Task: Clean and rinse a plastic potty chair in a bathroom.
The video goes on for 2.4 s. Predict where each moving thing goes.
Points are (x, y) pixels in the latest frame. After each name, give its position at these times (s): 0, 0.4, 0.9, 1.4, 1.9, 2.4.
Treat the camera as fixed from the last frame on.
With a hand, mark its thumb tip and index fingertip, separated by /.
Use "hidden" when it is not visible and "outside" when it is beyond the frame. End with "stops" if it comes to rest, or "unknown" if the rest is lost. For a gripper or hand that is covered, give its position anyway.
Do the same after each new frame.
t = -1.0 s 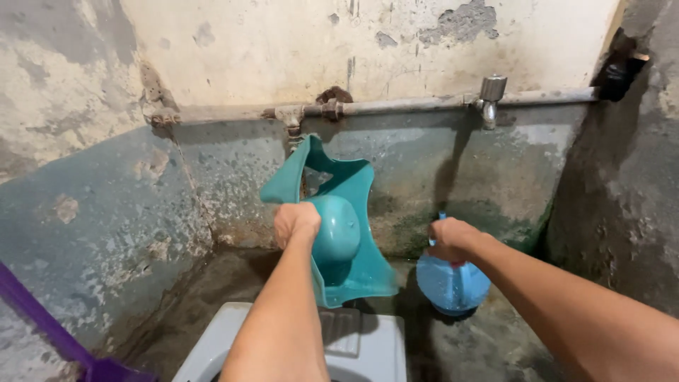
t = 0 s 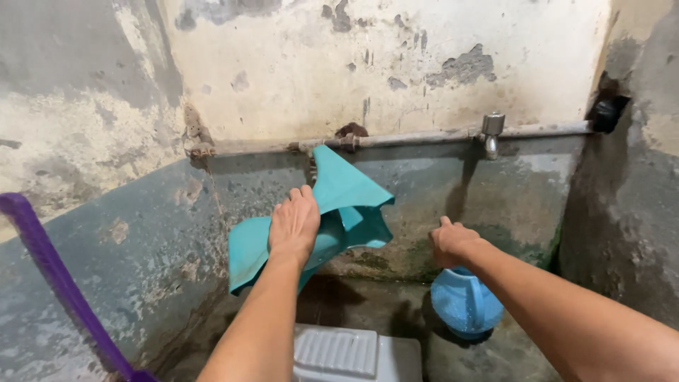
teal plastic potty chair: (313, 225) (321, 228) (339, 233) (343, 264) (360, 294) (355, 312)
left hand: (305, 203)/(305, 202) (319, 204)/(319, 202) (345, 213)/(342, 210) (343, 276)/(348, 248) (354, 307)/(354, 266) (371, 274)/(374, 259)
right hand: (440, 255)/(437, 245) (439, 209)/(451, 217) (390, 176)/(401, 202) (377, 239)/(405, 234) (374, 310)/(387, 286) (390, 313)/(398, 304)

